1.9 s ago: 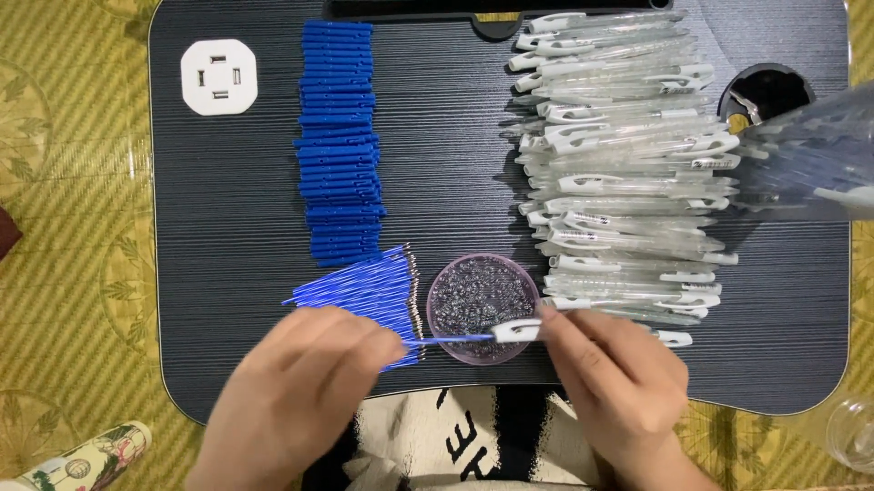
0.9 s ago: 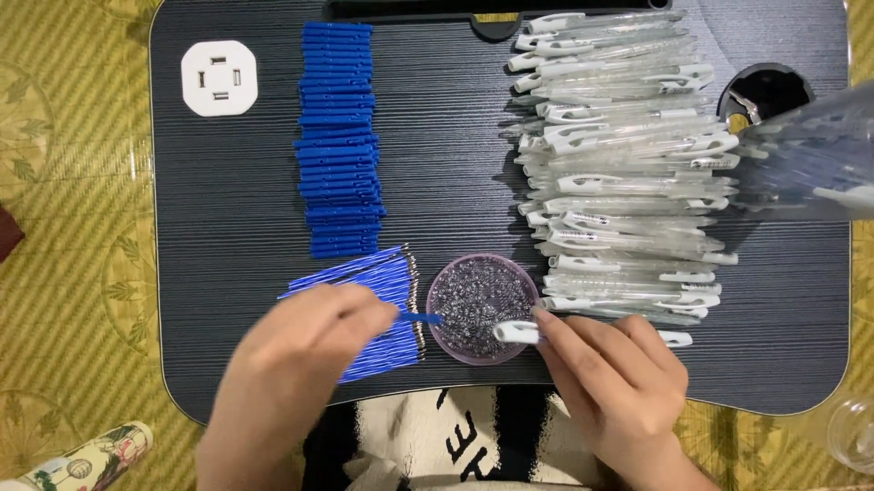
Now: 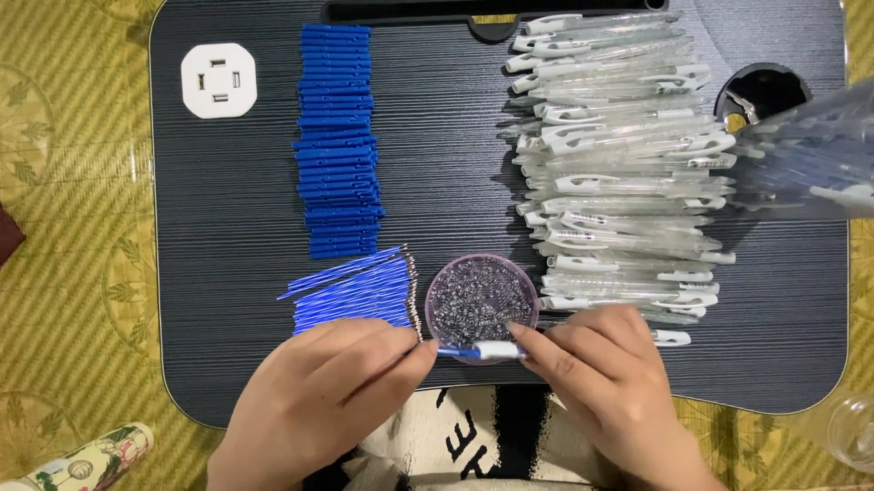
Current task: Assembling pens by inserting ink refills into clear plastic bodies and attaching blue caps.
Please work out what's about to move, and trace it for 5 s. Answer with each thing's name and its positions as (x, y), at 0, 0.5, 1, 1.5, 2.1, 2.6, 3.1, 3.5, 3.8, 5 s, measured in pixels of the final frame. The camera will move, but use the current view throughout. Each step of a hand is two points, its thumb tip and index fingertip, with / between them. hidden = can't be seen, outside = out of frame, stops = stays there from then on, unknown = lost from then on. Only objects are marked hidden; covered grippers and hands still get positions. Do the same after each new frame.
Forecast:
clear pen body with white clip: (519, 351) (522, 381) (519, 373) (574, 355) hidden hidden hidden hidden hidden hidden
blue pen cap: (457, 352) (467, 385) (477, 373) (549, 345) hidden hidden hidden hidden hidden hidden
pile of blue ink refills: (355, 296) (355, 296) (355, 296) (355, 296) (350, 314) (346, 298) stops
clear pen body with white clip: (655, 336) (655, 336) (655, 336) (655, 336) (655, 336) (655, 336) (617, 349) (603, 391) (632, 360) (617, 331)
small metal spring: hidden hidden hidden hidden hidden hidden hidden hidden (482, 319) (503, 335)
left hand: (418, 375)/(431, 352) (450, 417)/(447, 390) (490, 393)/(475, 371) (507, 462)/(489, 364) (421, 386)/(378, 315) (379, 356)/(330, 278) (417, 349)/(405, 319) (471, 314)/(474, 293) (476, 327)/(473, 323) (494, 351)/(480, 340)
right hand: (523, 367)/(512, 332) (526, 393)/(507, 356) (522, 382)/(514, 347) (566, 392)/(563, 352) unknown

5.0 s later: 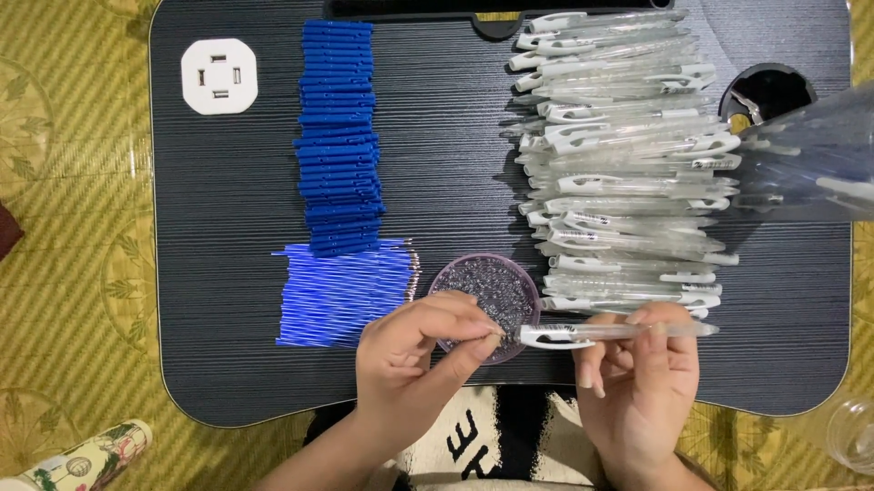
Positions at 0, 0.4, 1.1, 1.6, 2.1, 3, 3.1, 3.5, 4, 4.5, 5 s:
clear pen body with white clip: (619, 331) (613, 334) (680, 352) (668, 336) (663, 336) (602, 314) (591, 315) (574, 318) (567, 317) (562, 322) (581, 327)
blue ink refill: hidden hidden hidden hidden (341, 249) (326, 281) (356, 301) (419, 323) (438, 341) (456, 341) (587, 324)
blue pen cap: (345, 251) (345, 251) (344, 250) (345, 245) (372, 273) stops
left hand: (495, 351)/(481, 340) (503, 359)/(499, 342) (343, 261)/(333, 244) (330, 262)/(320, 234) (290, 271)/(285, 257) (233, 289)/(232, 289) (260, 301)/(254, 294) (332, 318)/(320, 315) (357, 330)/(347, 329) (404, 363)/(404, 345) (363, 291)/(357, 279)
right hand: (649, 331)/(639, 327) (645, 331)/(632, 328) (701, 308)/(685, 308) (692, 304)/(672, 302) (690, 304)/(669, 303) (635, 318)/(626, 313) (616, 317)/(611, 310) (606, 317)/(595, 315) (603, 312)/(593, 309) (598, 314)/(587, 320) (624, 313)/(608, 308)

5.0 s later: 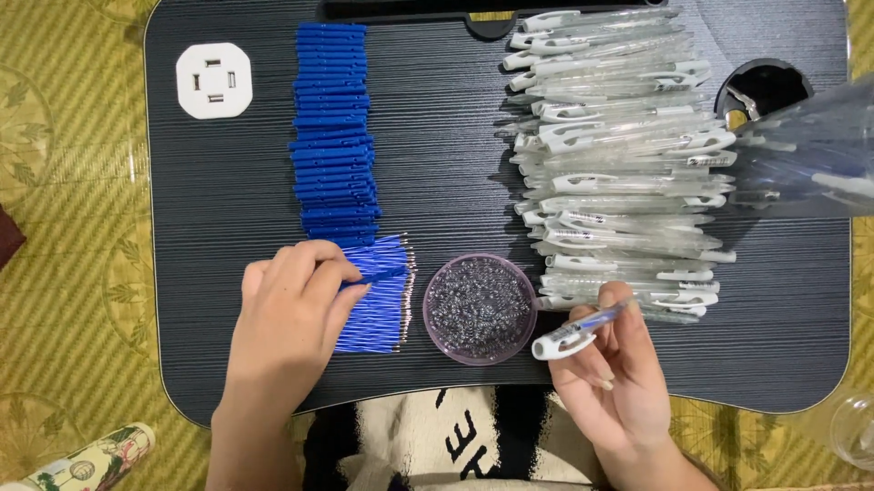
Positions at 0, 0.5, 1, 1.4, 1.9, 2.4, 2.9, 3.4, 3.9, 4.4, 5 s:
clear pen body with white clip: (583, 327) (570, 326) (563, 350) (532, 383) (515, 379) hidden hidden hidden hidden hidden hidden
blue ink refill: (590, 323) (579, 324) (566, 349) (542, 384) (521, 383) hidden hidden hidden hidden hidden hidden
blue pen cap: (376, 276) (440, 326) (463, 375) (442, 373) hidden hidden hidden hidden hidden hidden hidden
clear pen body with white clip: hidden hidden hidden hidden hidden hidden hidden (628, 321) (666, 337) (636, 353) (562, 354)
left hand: (364, 290)/(358, 278) (415, 342)/(408, 325) (442, 399)/(434, 384) (447, 384)/(443, 372) (438, 337)/(427, 357) (446, 379)/(460, 340) (441, 366)/(453, 339) (493, 346)/(494, 322) (505, 352)/(508, 327) (506, 350)/(507, 345) (511, 369)/(509, 352)
right hand: (628, 312)/(611, 307) (601, 325)/(592, 317) (595, 341)/(589, 348) (555, 400)/(558, 384) (554, 426)/(553, 407) (861, 378)/outside unknown

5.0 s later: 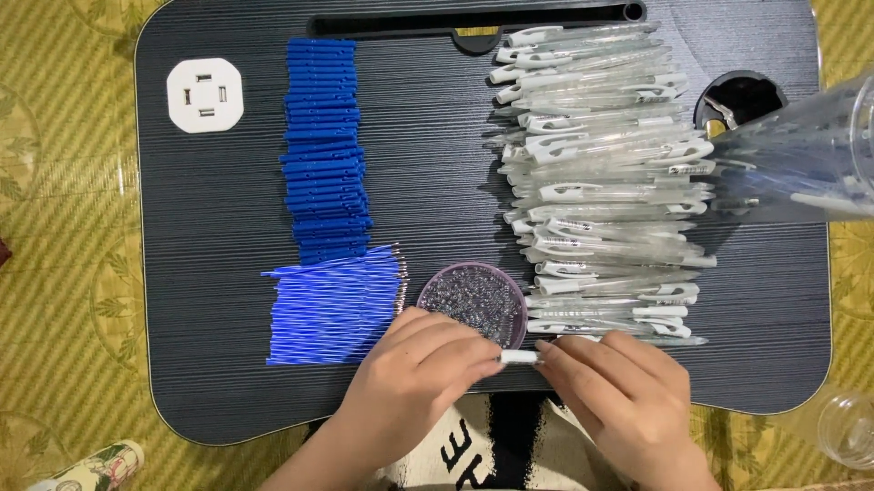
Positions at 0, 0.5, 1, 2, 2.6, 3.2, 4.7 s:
clear pen body with white clip: (544, 357) (566, 383) (650, 396) (544, 325) (572, 379) (572, 370) (555, 362)
blue ink refill: (332, 261) (332, 261) (330, 261) (443, 329) hidden hidden hidden
left hand: (495, 373)/(492, 356) (467, 343)/(466, 330) (284, 275)/(272, 261) (372, 335)/(371, 333) (332, 274)/(324, 255) (332, 274)/(325, 253) (335, 269)/(333, 263)
right hand: (543, 360)/(547, 346) (568, 381)/(576, 367) (624, 404)/(643, 405) (545, 322)/(547, 314) (552, 365)/(568, 347) (551, 357)/(571, 339) (556, 355)/(559, 337)

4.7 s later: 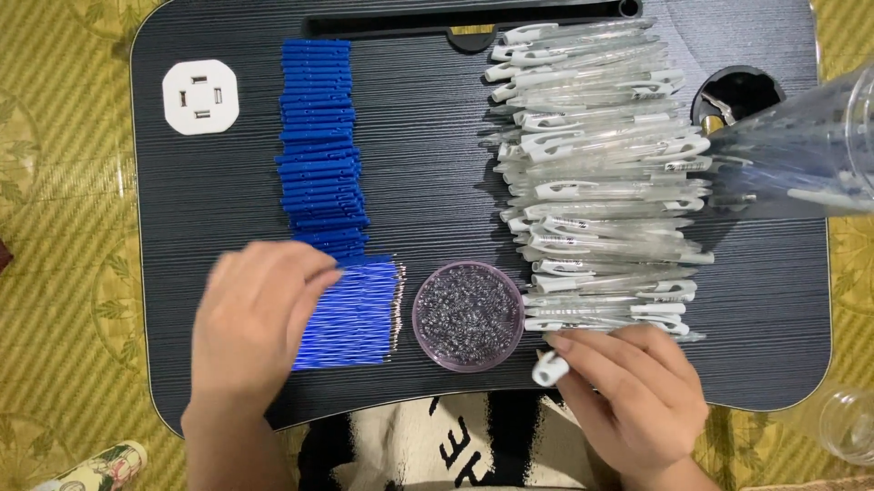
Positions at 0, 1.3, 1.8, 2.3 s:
clear pen body with white clip: (557, 364) (519, 423) hidden hidden
left hand: (336, 270)/(334, 264) (492, 452)/(484, 428) (486, 461)/(493, 393) (495, 457)/(507, 394)
right hand: (559, 357)/(562, 339) (505, 442)/(490, 427) (775, 372)/(759, 340) outside/(851, 280)

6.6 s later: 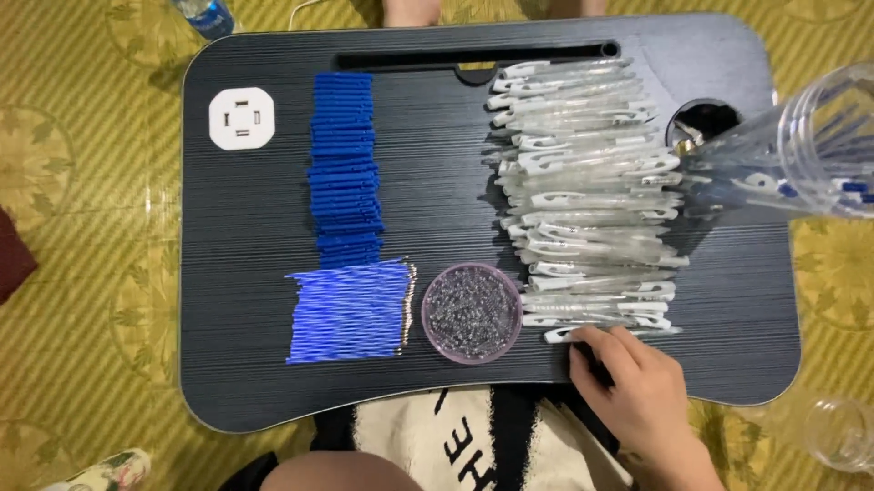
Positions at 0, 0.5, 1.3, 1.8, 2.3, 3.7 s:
clear pen body with white clip: (610, 333) (610, 333) (600, 333) (570, 341) (581, 357) (626, 374)
right hand: (584, 350)/(581, 333) (591, 346)/(585, 331) (581, 354)/(575, 333) (563, 355)/(561, 337) (577, 363)/(575, 345) (607, 376)/(608, 360)

